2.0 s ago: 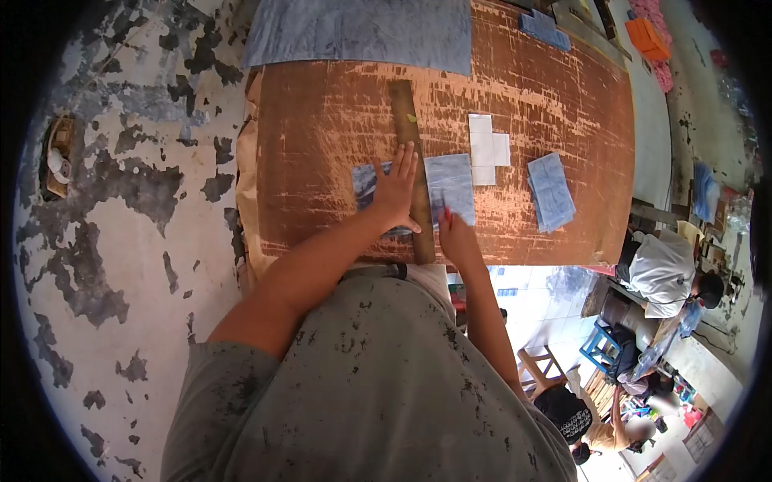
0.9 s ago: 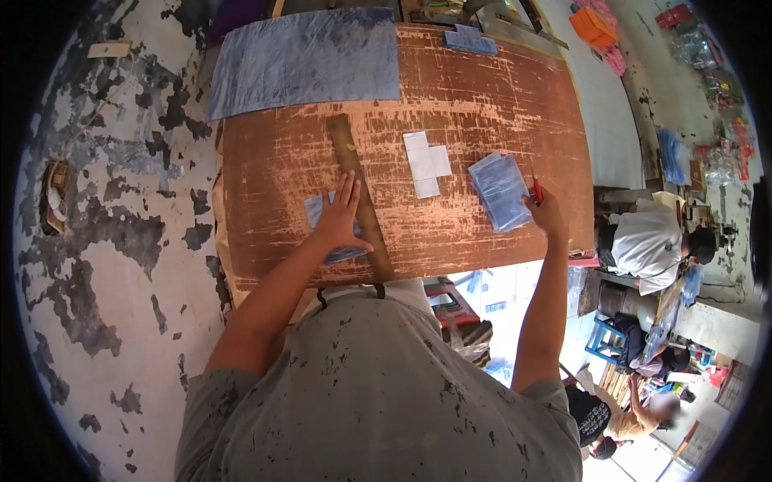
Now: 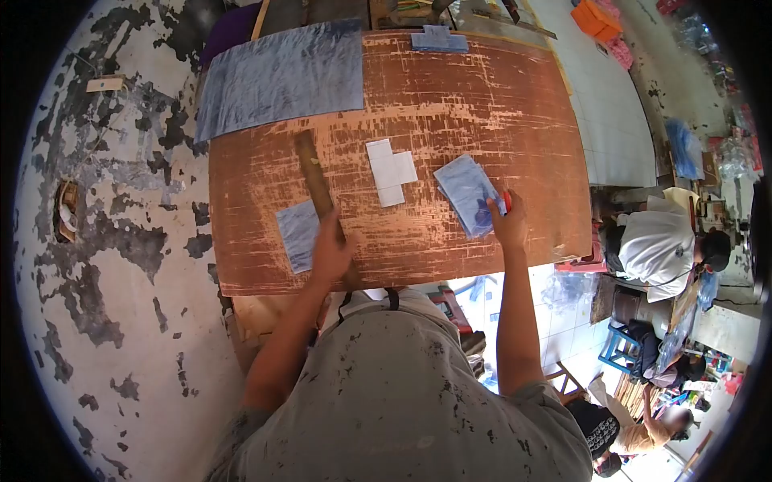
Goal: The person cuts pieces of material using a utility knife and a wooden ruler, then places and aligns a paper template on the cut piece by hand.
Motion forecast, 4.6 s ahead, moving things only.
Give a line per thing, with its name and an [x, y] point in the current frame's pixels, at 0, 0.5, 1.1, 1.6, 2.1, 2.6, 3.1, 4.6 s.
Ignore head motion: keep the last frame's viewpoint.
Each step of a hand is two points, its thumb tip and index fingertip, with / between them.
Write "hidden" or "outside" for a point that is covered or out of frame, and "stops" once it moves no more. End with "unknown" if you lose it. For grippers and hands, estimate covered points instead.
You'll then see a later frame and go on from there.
wooden ruler: [324, 208] [324, 206] [324, 206] [324, 206] [326, 211] [328, 210] [391, 204] [488, 208]
red utility knife: [507, 200] [494, 195] [538, 188] [580, 181] [356, 244] [355, 252] [433, 251] [503, 262]
blue marbled square piece: [302, 235] [302, 235] [302, 235] [303, 235] [304, 235] [305, 240] [353, 231] [418, 230]
stack of blue marbled pieces: [469, 195] [469, 196] [509, 190] [556, 180] stops
left hand: [358, 234]/[337, 208] [486, 215]/[471, 206] [441, 229]/[431, 216] [290, 255]/[268, 247] [309, 243]/[280, 238] [297, 243]/[292, 244] [333, 232]/[331, 225] [411, 231]/[443, 205]
right hand: [489, 199]/[510, 189] [479, 198]/[495, 195] [522, 207]/[527, 188] [568, 195]/[577, 180] [353, 257]/[364, 242] [356, 273]/[361, 247] [419, 276]/[423, 257] [486, 271]/[492, 262]

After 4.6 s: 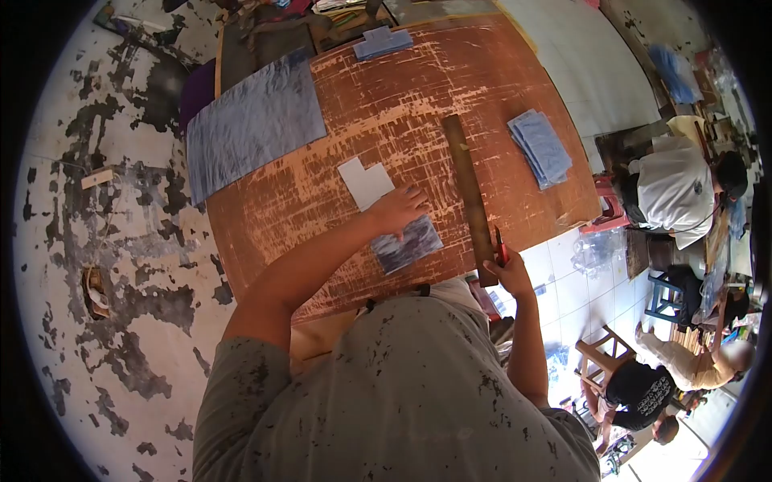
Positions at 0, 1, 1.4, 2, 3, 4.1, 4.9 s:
wooden ruler: [470, 199] [466, 159] [468, 166] stops
red utility knife: [501, 249] [500, 222] [451, 228] [472, 232] [412, 231] [412, 225] [412, 225]
white T-shaped paper template: [365, 183] [365, 183] [365, 183] [381, 188] [381, 233] [392, 223] [393, 223]
blue marbled square piece: [404, 239] [392, 240] [402, 224] [419, 227] [400, 217] [395, 223] [396, 224]
left hand: [399, 241]/[425, 207] [382, 236]/[377, 221] [377, 230]/[374, 226] [373, 199]/[368, 157] [381, 254]/[369, 243] [370, 243]/[373, 225] [369, 242]/[374, 226]
right hand: [484, 263]/[490, 251] [489, 223]/[498, 211] [432, 232]/[435, 230] [449, 240]/[460, 235] [390, 244]/[400, 236] [406, 235]/[410, 216] [404, 235]/[410, 216]

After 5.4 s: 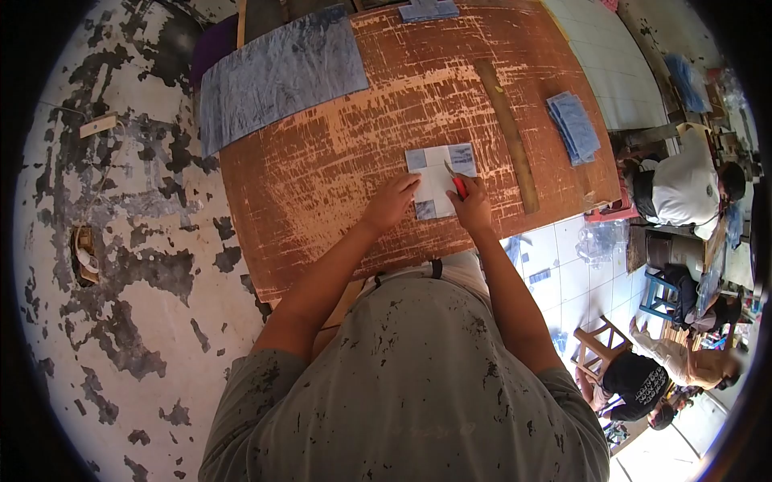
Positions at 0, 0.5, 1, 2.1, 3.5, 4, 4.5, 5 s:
red utility knife: [457, 184] [458, 183] [513, 182] [453, 182] [455, 181] [454, 179] [524, 180] [528, 179]
left hand: [411, 198]/[419, 181] [426, 201]/[425, 177] [431, 203]/[431, 172] [415, 198]/[412, 172] [413, 199]/[412, 174] [439, 200]/[438, 170] [439, 201]/[437, 163] [439, 202]/[435, 164]
right hand: [449, 194]/[457, 175] [449, 194]/[456, 175] [501, 185]/[520, 173] [448, 189]/[451, 174] [446, 189]/[452, 173] [447, 188]/[452, 173] [514, 182]/[532, 176] [517, 188]/[529, 179]

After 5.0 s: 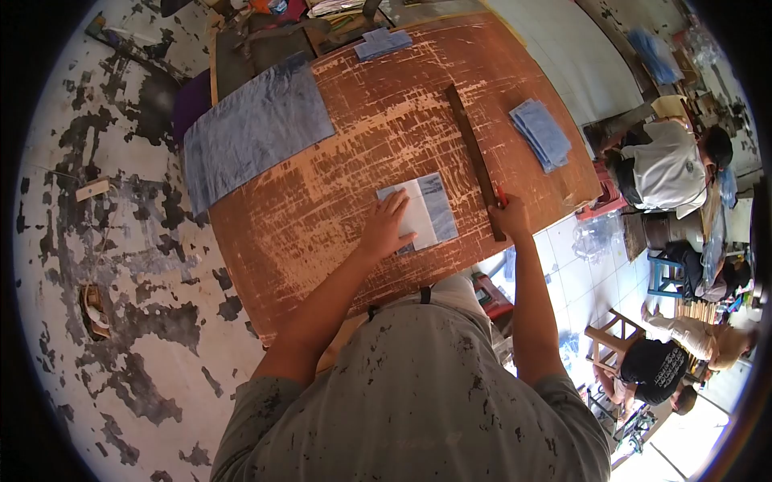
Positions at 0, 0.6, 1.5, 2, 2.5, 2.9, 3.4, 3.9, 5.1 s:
wooden ruler: [476, 160] [426, 201] [417, 208] [417, 211] [413, 207] [415, 201] [479, 169] [483, 174] [483, 174]
red utility knife: [501, 196] [458, 248] [444, 252] [445, 253] [441, 258] [440, 248] [509, 213] [425, 220] [523, 194]
white T-shaped paper template: [414, 214] [408, 216] [403, 216] [408, 217] [406, 217] [403, 219] [408, 218] [407, 241] [486, 195]
blue marbled square piece: [420, 212] [420, 212] [420, 212] [420, 212] [420, 212] [420, 212] [420, 212] [414, 202] [405, 204]
left hand: [415, 235]/[406, 199] [415, 235]/[405, 204] [401, 223]/[402, 211] [402, 223]/[414, 204] [403, 222]/[413, 200] [402, 225]/[394, 201] [395, 221]/[389, 197] [398, 224]/[393, 197] [401, 229]/[427, 210]
right hand: [490, 208]/[502, 196] [442, 259]/[450, 249] [436, 263]/[445, 247] [437, 263]/[444, 249] [432, 263]/[443, 247] [430, 258]/[446, 241] [502, 217]/[515, 201] [423, 224]/[421, 208] [509, 201]/[509, 201]

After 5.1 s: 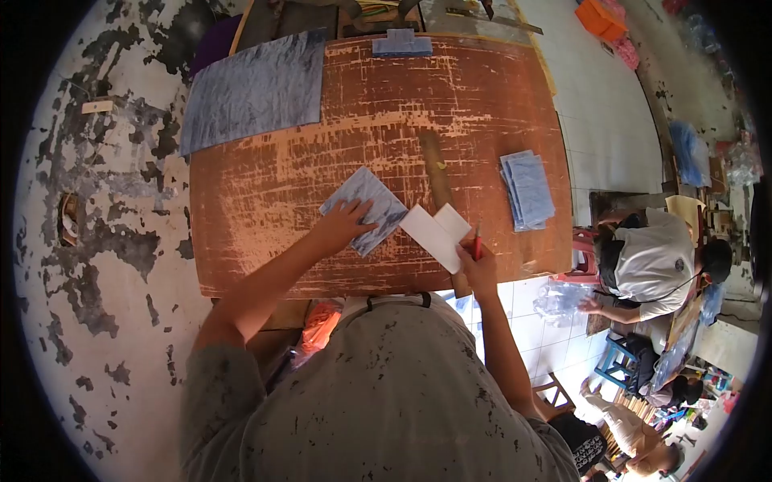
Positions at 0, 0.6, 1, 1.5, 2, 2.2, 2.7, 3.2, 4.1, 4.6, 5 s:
wooden ruler: [443, 205] [443, 205] [443, 205] [443, 205] [443, 205] [443, 205] [443, 205] [443, 205] [446, 204] [375, 227] [365, 225]
red utility knife: [476, 246] [390, 230] [393, 223] [403, 218] [404, 216] [404, 215] [405, 215] [405, 215] [461, 239] [394, 254] [378, 249]
white T-shaped paper template: [438, 234] [369, 215] [365, 219] [367, 216] [368, 218] [368, 217] [369, 216] [369, 216] [364, 218] [361, 219] [375, 218]
blue marbled square piece: [364, 211] [344, 230] [349, 217] stops
left hand: [348, 235]/[378, 226] [352, 245]/[346, 219] [354, 244]/[348, 215] [353, 242]/[354, 209] stops
right hand: [458, 248]/[460, 248] [382, 235]/[394, 228] [382, 228]/[393, 215] [390, 222]/[400, 214] [391, 223]/[400, 215] [391, 222]/[399, 216] [392, 221]/[401, 218] [391, 222]/[399, 218] [447, 244]/[464, 240] [376, 255]/[387, 252] [369, 253]/[381, 240]

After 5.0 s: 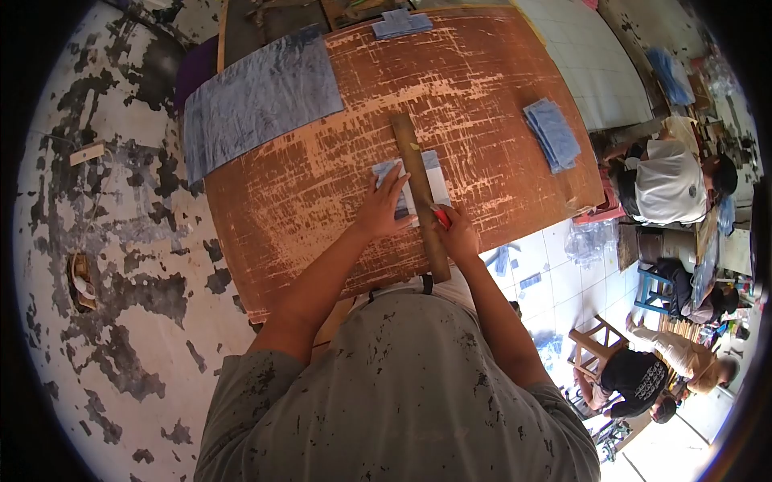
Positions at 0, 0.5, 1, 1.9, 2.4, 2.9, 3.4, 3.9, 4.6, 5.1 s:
wooden ruler: [421, 196] [421, 196] [421, 196] [400, 206] stops
red utility knife: [440, 217] [453, 175] [453, 173] [453, 173] [454, 173] [455, 173] [455, 173] [455, 174] [454, 173] [468, 169]
left hand: [413, 217]/[407, 173] [414, 218]/[414, 179] [417, 219]/[415, 179] [404, 227]/[393, 174] stops
right hand: [433, 223]/[441, 207] [440, 181]/[448, 177] [440, 183]/[446, 178] [440, 182]/[447, 179] [441, 181]/[448, 180] [441, 181]/[449, 180] [441, 182]/[448, 180] [441, 182]/[447, 179] [441, 182]/[450, 180] [459, 173]/[467, 172]

